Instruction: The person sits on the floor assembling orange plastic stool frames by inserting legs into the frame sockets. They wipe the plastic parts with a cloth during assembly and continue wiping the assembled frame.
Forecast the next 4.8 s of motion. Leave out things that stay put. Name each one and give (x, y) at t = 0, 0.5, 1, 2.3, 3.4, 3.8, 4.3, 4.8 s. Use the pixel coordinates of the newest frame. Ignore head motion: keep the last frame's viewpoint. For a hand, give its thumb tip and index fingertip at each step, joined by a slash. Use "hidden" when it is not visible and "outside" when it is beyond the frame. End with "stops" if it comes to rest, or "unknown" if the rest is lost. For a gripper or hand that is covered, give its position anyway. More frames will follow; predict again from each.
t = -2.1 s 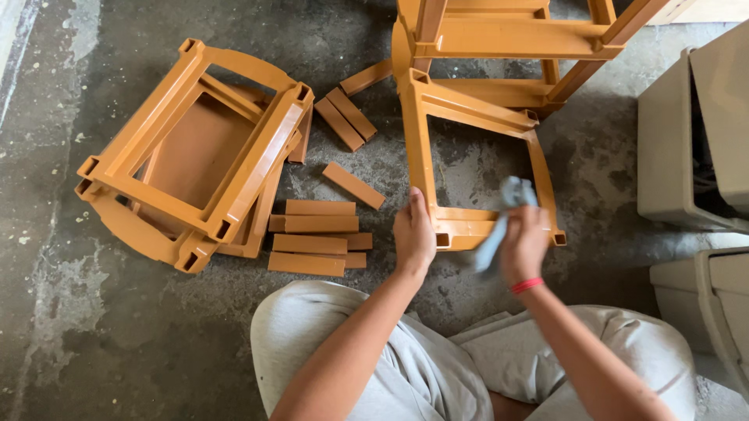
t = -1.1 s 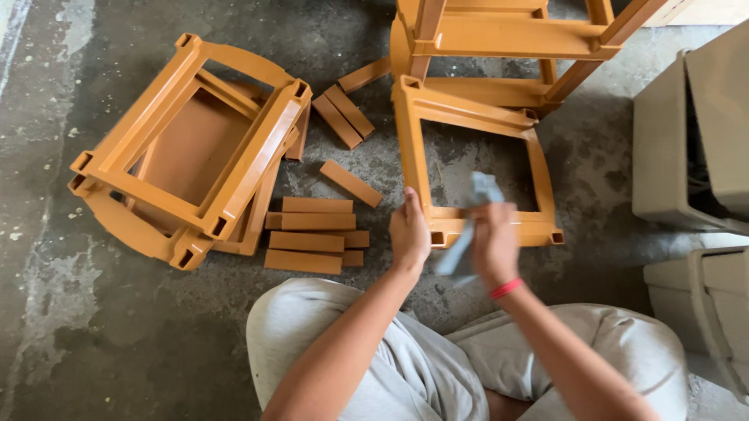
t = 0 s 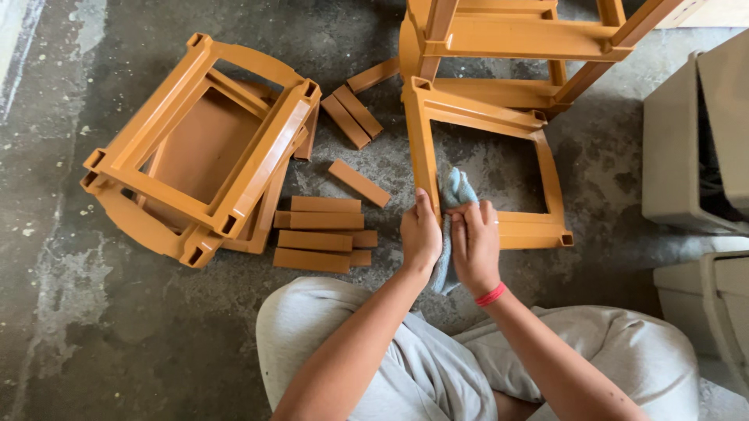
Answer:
light blue cloth: (452, 222) (541, 227) (446, 225) (508, 227) (544, 228) (518, 222) (550, 234) (542, 230)
right hand: (463, 219)/(460, 217) (557, 212)/(554, 213) (458, 212)/(452, 211) (518, 217)/(520, 209) (555, 218)/(557, 218) (531, 223)/(529, 222) (564, 213)/(566, 213) (560, 208)/(559, 212)

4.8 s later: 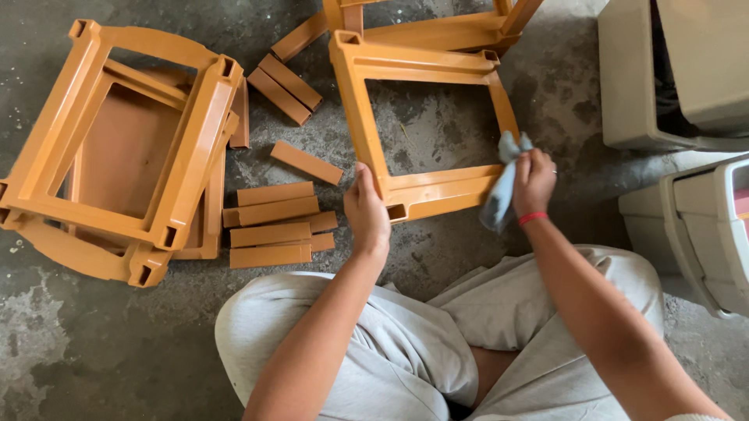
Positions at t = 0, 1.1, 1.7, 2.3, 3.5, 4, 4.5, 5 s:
light blue cloth: (504, 179) (497, 202) (500, 180) (504, 174) (443, 176) (436, 161) (480, 179) (474, 177)
left hand: (358, 165)/(386, 178) (368, 166)/(395, 182) (369, 165)/(396, 188) (370, 163)/(395, 191) (363, 166)/(391, 177) (366, 163)/(394, 181) (364, 161)/(392, 170) (362, 159)/(390, 174)
right hand: (519, 153)/(519, 157) (513, 190)/(517, 186) (507, 168)/(505, 161) (509, 153)/(507, 154) (449, 187)/(448, 187) (442, 181)/(440, 176) (486, 157)/(481, 156) (485, 157)/(480, 154)

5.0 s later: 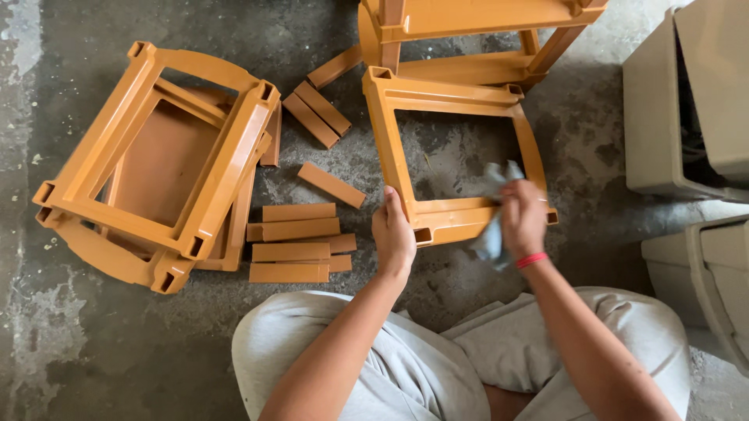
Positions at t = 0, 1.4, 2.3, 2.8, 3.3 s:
light blue cloth: (496, 213) (512, 214) (519, 211) (449, 211) (526, 219)
right hand: (509, 194)/(503, 191) (522, 199)/(515, 190) (530, 188)/(532, 193) (452, 209)/(455, 206) (533, 183)/(539, 177)

